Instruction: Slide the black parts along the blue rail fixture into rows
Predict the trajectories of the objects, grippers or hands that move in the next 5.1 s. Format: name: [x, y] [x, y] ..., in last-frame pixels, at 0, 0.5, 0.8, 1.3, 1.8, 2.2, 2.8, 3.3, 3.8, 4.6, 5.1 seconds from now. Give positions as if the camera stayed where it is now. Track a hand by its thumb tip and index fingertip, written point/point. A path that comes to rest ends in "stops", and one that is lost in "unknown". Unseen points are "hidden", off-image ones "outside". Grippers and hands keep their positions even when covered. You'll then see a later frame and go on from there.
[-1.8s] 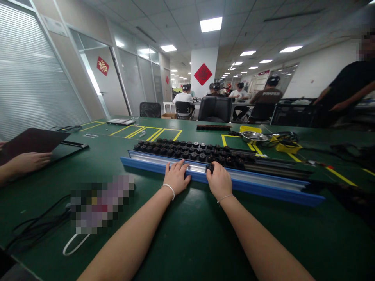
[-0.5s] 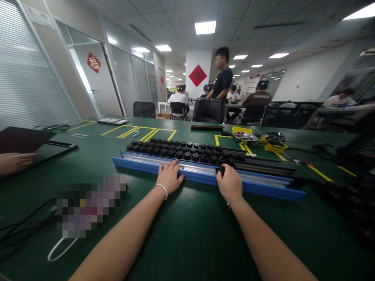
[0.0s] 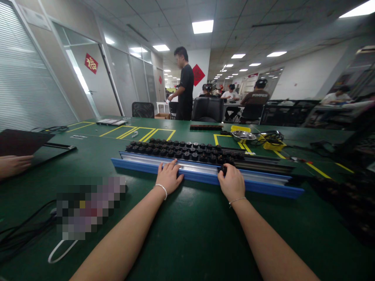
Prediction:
small black socket part: [224, 169] [229, 170] [233, 169] [243, 170] [256, 172] [266, 174] [274, 175] [281, 177] [291, 178] [301, 180] [323, 188]
right hand: [223, 171]/[224, 166] [228, 172]/[229, 166] [231, 172]/[232, 166] [241, 173]/[242, 167] [254, 174]/[256, 169] [263, 175]/[265, 171] [270, 177]/[275, 172] [277, 178]/[281, 174] [288, 179]/[289, 174] [298, 181]/[300, 176] [323, 191]/[321, 186]

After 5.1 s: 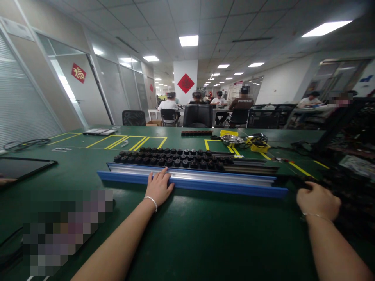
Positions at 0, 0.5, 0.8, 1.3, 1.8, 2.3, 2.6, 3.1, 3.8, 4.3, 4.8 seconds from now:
long blue rail: [185, 181] [186, 181] [183, 177] [193, 139] [189, 143] [189, 148] stops
long black rail with sockets: [186, 164] [186, 164] [186, 164] [186, 164] [186, 164] [194, 167] [194, 170] [179, 178] [173, 180] stops
small black socket part: hidden hidden hidden [223, 161] [223, 161] [223, 161] [223, 161] [223, 161] [209, 179] [217, 179] [223, 179]
left hand: [172, 183]/[171, 178] [177, 184]/[178, 180] [174, 180]/[176, 180] [184, 140]/[186, 139] [187, 145]/[188, 143] [184, 150]/[186, 150] [186, 148]/[188, 148] [204, 186]/[209, 176] [200, 188]/[204, 177] [200, 189]/[205, 182] [201, 189]/[207, 182]
right hand: [303, 188]/[301, 184] [296, 189]/[296, 182] [311, 184]/[307, 178] [302, 184]/[298, 179] [263, 178]/[261, 170] [240, 176]/[240, 176] [238, 179]/[237, 179] [234, 187]/[234, 189] [208, 178]/[208, 173] [216, 179]/[215, 173] [220, 179]/[220, 173]

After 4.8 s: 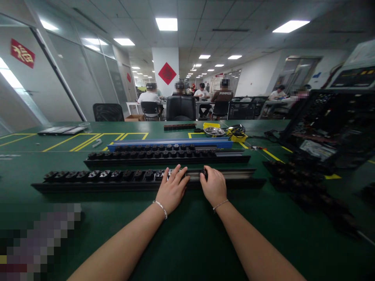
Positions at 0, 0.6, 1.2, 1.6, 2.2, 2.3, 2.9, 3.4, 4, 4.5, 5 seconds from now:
small black socket part: [206, 173] [210, 174] [217, 173] [221, 174] [234, 174] [234, 173] [239, 173] [244, 173] [257, 172] [263, 172] [269, 172]
right hand: [203, 173]/[203, 168] [207, 174]/[208, 167] [215, 173]/[214, 167] [218, 173]/[217, 168] [230, 173]/[229, 167] [231, 173]/[230, 167] [236, 172]/[235, 167] [242, 172]/[240, 167] [255, 172]/[253, 166] [259, 172]/[259, 166] [264, 173]/[265, 166]

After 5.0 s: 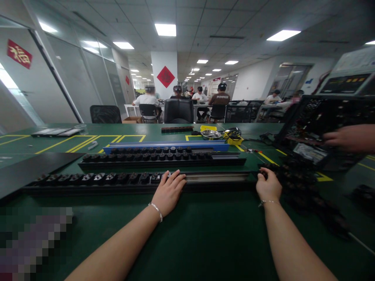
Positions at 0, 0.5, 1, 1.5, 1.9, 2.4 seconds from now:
small black socket part: [264, 174] [261, 171] [257, 167] hidden hidden hidden
left hand: [180, 188]/[187, 182] [181, 188]/[187, 182] [182, 188]/[187, 182] [179, 186]/[183, 175] [170, 179]/[172, 171] [169, 179]/[172, 172]
right hand: [259, 175]/[259, 168] [256, 172]/[255, 167] [253, 169]/[252, 163] [264, 163]/[260, 157] [184, 179]/[182, 171] [176, 178]/[177, 170]

